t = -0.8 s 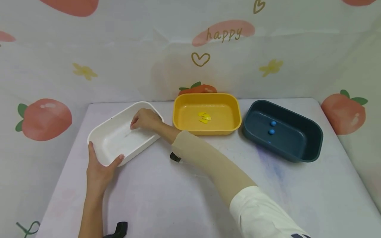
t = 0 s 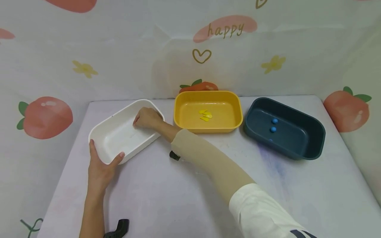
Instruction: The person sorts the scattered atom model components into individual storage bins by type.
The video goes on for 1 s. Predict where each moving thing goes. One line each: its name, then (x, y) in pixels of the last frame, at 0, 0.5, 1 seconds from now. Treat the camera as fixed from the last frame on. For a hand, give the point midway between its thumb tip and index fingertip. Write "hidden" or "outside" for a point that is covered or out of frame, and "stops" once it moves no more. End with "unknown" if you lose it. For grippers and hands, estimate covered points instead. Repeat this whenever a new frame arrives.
right hand: (131, 125) (129, 117) (135, 117)

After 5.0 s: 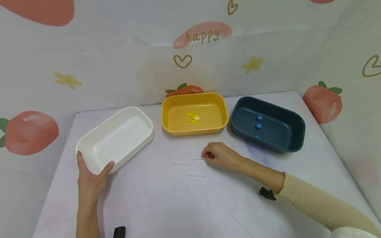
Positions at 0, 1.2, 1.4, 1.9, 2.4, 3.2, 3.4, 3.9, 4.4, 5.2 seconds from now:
thin white model stick: (198, 159) (194, 152) (191, 150) (178, 145) (161, 136) (135, 130) (132, 128) (127, 128) (120, 129) (120, 136)
right hand: (204, 159) (193, 152) (190, 151) (178, 145) (160, 136) (136, 127) (134, 125) (128, 124) (120, 126) (118, 135)

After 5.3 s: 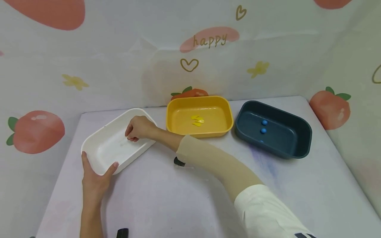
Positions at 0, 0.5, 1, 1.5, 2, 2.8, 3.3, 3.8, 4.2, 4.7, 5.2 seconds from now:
thin white model stick: (126, 139) (128, 141) (126, 143) (129, 147) stops
right hand: (124, 138) (127, 139) (128, 139) (126, 135) (122, 130) (142, 139) (164, 146) (180, 154) (188, 162) (193, 168) (190, 170)

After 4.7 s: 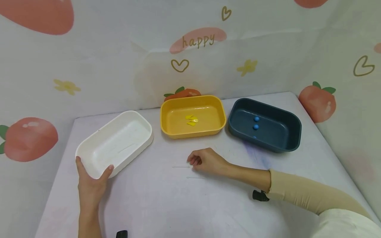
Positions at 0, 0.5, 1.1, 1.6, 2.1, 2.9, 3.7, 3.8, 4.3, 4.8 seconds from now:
thin white model stick: (181, 167) (181, 167) (181, 165) (181, 164) (178, 163) (164, 152) (139, 138) (137, 137) (129, 131) (121, 130)
right hand: (189, 167) (186, 169) (187, 167) (186, 165) (182, 160) (164, 151) (141, 135) (138, 134) (130, 128) (123, 129)

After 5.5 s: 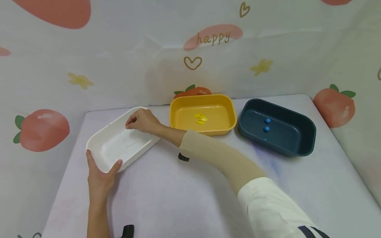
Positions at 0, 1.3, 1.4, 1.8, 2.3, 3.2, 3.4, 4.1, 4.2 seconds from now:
thin white model stick: (123, 131) (130, 138) (130, 139) (133, 142) stops
right hand: (123, 128) (129, 134) (129, 133) (126, 132) (128, 131) (154, 136) (163, 140) (189, 154) (192, 156)

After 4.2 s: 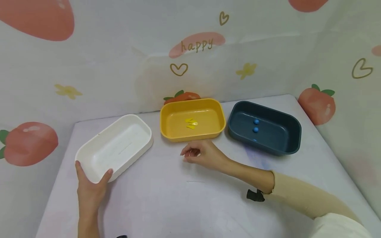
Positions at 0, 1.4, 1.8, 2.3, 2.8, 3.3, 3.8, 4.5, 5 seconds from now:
thin white model stick: (195, 182) (195, 182) (195, 184) (193, 183) (191, 177) (184, 164) (172, 159) (158, 145) (146, 143)
right hand: (182, 159) (200, 185) (200, 183) (198, 182) (194, 175) (183, 164) (171, 159) (154, 147) (143, 143)

